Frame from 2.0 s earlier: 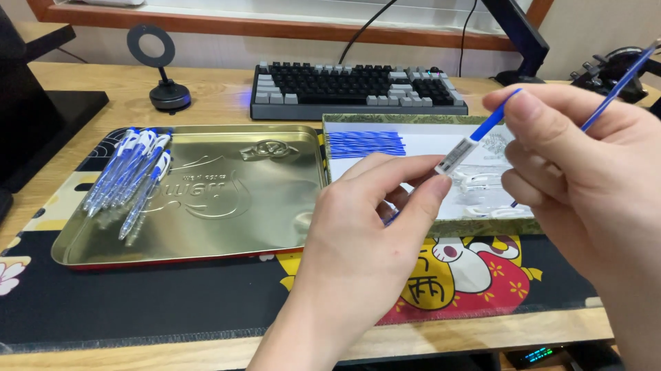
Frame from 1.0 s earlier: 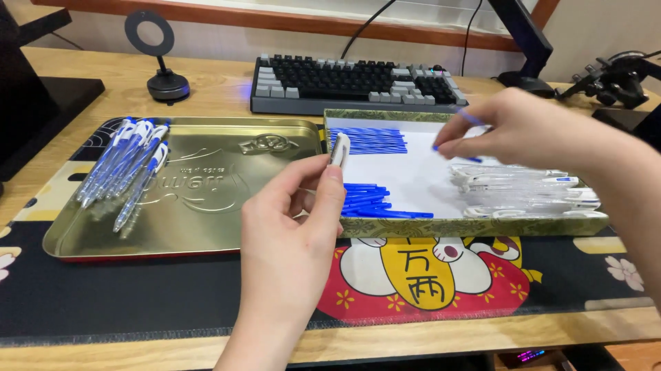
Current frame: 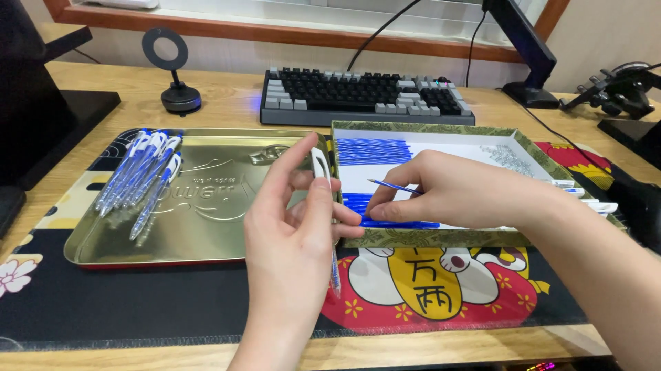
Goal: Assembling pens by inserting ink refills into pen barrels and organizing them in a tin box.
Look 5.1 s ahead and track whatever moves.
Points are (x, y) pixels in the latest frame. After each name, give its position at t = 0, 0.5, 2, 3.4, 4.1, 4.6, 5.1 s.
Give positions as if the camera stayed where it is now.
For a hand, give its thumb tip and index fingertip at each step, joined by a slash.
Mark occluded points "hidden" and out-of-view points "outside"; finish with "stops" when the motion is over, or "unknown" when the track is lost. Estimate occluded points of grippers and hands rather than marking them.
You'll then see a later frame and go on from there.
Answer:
blue ink refill: (401, 188) (468, 133) hidden (572, 94) (487, 60) (500, 122) (490, 103)
clear pen barrel with white clip: (328, 216) (392, 149) hidden (509, 180) stops
blue ink refill: (335, 258) (404, 152) (375, 111) (398, 126) (402, 138) (386, 124) (381, 122)
small metal spring: hidden hidden (382, 81) (412, 98) (422, 111) (496, 150) hidden
left hand: (321, 179)/(317, 135) (330, 132)/(312, 134) (370, 167)/(373, 152) (375, 178)/(383, 161) (377, 182)/(385, 165) (371, 176)/(381, 168) (372, 176)/(377, 169)
right hand: (372, 215)/(373, 224) (405, 172)/(373, 133) (629, 21)/(593, 41) (520, 111)/(499, 122) (432, 101)/(424, 104) (483, 147)/(496, 157) (462, 117)/(472, 137)

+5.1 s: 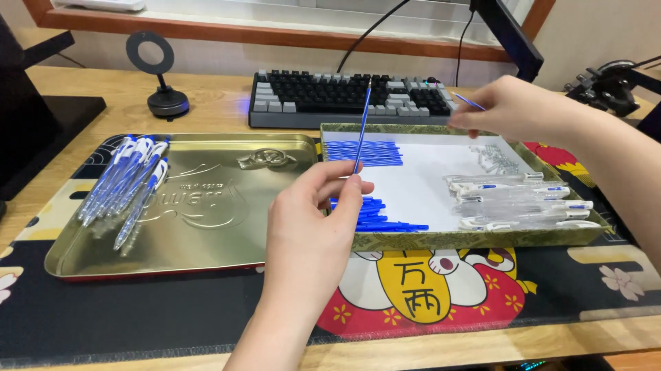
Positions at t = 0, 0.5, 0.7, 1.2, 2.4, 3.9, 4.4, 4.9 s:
blue ink refill: (474, 104) (421, 78) (404, 106) (366, 126) (490, 122) (491, 156) (490, 158) (498, 159)
blue ink refill: (364, 126) (378, 84) (391, 127) (361, 153) hidden hidden hidden hidden
bunch of blue and white pens: (125, 183) (125, 183) (125, 183) (125, 183) (125, 183) (128, 171) (144, 178) (144, 178)
left hand: (356, 180)/(361, 173) (352, 178)/(356, 158) (344, 179)/(357, 165) (342, 180)/(359, 171) (342, 184)/(362, 176) (162, 187)/(160, 170) (175, 185)/(147, 169) (180, 169)/(147, 177)
right hand: (447, 118)/(457, 138) (372, 103)/(358, 106) (387, 134)/(390, 134) (358, 149)/(359, 146) (478, 145)/(480, 148) (474, 134)/(441, 165) (476, 137)/(440, 168) (484, 138)/(445, 170)

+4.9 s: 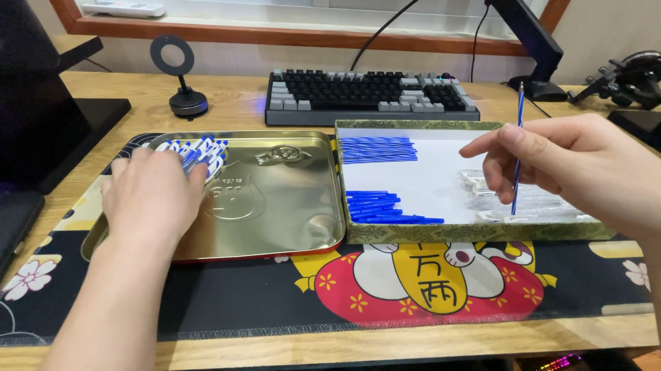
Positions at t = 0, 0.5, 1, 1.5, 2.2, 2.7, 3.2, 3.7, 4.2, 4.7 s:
blue ink refill: (517, 149) (551, 126) (496, 127) (467, 135) (449, 133) (465, 112) (492, 99) (552, 29) (398, 189) (410, 171)
clear pen barrel with white clip: (191, 170) (240, 151) (362, 149) (375, 150) (405, 154) (374, 151) (391, 136) (345, 108) (329, 108) (311, 110)
blue pen plunger: hidden (264, 90) (352, 67) (348, 78) (424, 86) (399, 75) (438, 87) (465, 72) (374, 215) hidden
blue ink refill: hidden (233, 173) (369, 180) (388, 178) (400, 187) (366, 183) hidden hidden hidden (320, 131)
left hand: (203, 164)/(172, 172) (258, 127)/(252, 132) (364, 124)/(367, 109) (373, 131)/(373, 112) (422, 147)/(415, 126) (390, 131)/(386, 115) (405, 135)/(406, 114) (344, 108)/(348, 97) (329, 109)/(333, 102) (311, 108)/(291, 54)
right hand: (503, 128)/(463, 162) (545, 89)/(495, 131) (476, 111)/(438, 115) (442, 126)/(419, 126) (443, 123)/(414, 150) (464, 97)/(432, 113) (435, 98)/(433, 99) (477, 44)/(477, 55) (381, 216)/(379, 222) (371, 189)/(377, 207)

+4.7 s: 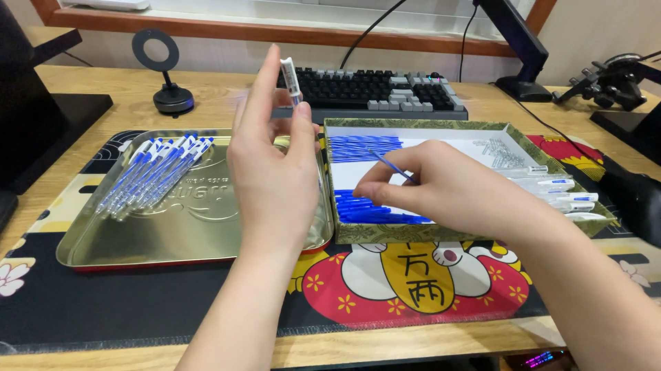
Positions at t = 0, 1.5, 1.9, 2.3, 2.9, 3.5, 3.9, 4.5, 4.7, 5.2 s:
blue ink refill: (398, 170) hidden (583, 114) (583, 144) (523, 45) (534, 94) (489, 53) (387, 105) (367, 113) (413, 114)
clear pen barrel with white clip: (299, 108) hidden (499, 173) (499, 173) (499, 173) (499, 173) (499, 173) hidden hidden hidden
blue ink refill: (306, 129) (382, 80) (380, 76) (380, 77) (413, 128) (411, 103) (385, 91) (365, 135) (364, 147) hidden
small metal spring: hidden (399, 39) (396, 37) (396, 40) (451, 100) (507, 131) hidden hidden hidden hidden
left hand: (297, 106)/(276, 49) (361, 144)/(367, 134) (358, 140)/(365, 132) (358, 139)/(365, 133) (377, 161)/(386, 156) (369, 157)/(383, 157) (368, 152)/(381, 153) (299, 144)/(298, 119) (301, 144)/(303, 122) (305, 149)/(310, 126)

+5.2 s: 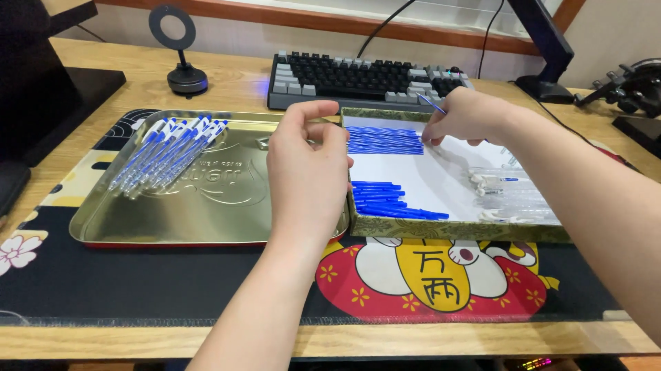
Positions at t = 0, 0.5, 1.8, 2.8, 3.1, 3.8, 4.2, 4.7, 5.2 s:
blue ink refill: (435, 106) (436, 110) (548, 36) (510, 144) (512, 144) (483, 181) (507, 146) (543, 121) (567, 113)
clear pen barrel with white clip: hidden hidden (205, 146) (389, 163) (396, 174) (392, 175) (407, 171) (416, 170) (423, 163)
blue pen plunger: hidden hidden (217, 125) (392, 83) (366, 87) (340, 102) (376, 104) (406, 93) (488, 111)
blue ink refill: hidden hidden hidden (388, 192) (407, 202) (410, 198) (418, 196) (421, 198) hidden
left hand: (330, 134)/(335, 111) (329, 135)/(338, 112) (204, 157)/(201, 152) (408, 146)/(395, 126) (405, 144)/(388, 131) (388, 139)/(382, 138) (416, 146)/(400, 139) (437, 151)/(417, 139) (451, 165)/(438, 152)
right hand: (432, 138)/(430, 132) (433, 141)/(433, 141) (528, 39)/(490, 67) (488, 137)/(450, 129) (487, 134)/(448, 129) (451, 169)/(418, 160) (468, 136)/(434, 148) (525, 110)/(476, 103) (498, 111)/(470, 99)

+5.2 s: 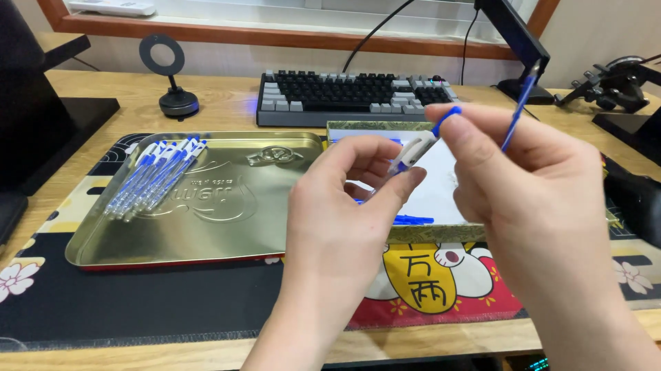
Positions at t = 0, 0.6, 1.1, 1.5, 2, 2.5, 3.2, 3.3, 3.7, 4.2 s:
blue ink refill: (514, 120) (477, 101) (384, 189) (384, 200) (396, 183) (460, 137) (590, 41) (607, 29) (541, 135) (551, 113)
clear pen barrel with white clip: (393, 172) (337, 155) (297, 154) (295, 152) (319, 159) (419, 107) (527, 34) (531, 61) (498, 167) (483, 167)
blue pen plunger: (446, 121) (427, 134) (358, 217) (360, 217) hidden hidden hidden hidden hidden hidden
blue ink refill: hidden hidden hidden hidden (332, 173) (413, 115) (378, 119) stops
left hand: (417, 172)/(406, 160) (344, 161)/(344, 158) (302, 155)/(303, 155) (299, 155)/(303, 152) (297, 126)/(278, 102) (356, 160)/(358, 154) (357, 172)/(362, 158) stops
right hand: (452, 121)/(430, 110) (435, 114)/(419, 126) (362, 216)/(355, 220) (354, 220)/(365, 232) (353, 200)/(336, 206) (407, 124)/(398, 124) (566, 33)/(569, 54) (530, 55)/(520, 70) (518, 171)/(518, 168) (524, 141)/(527, 150)

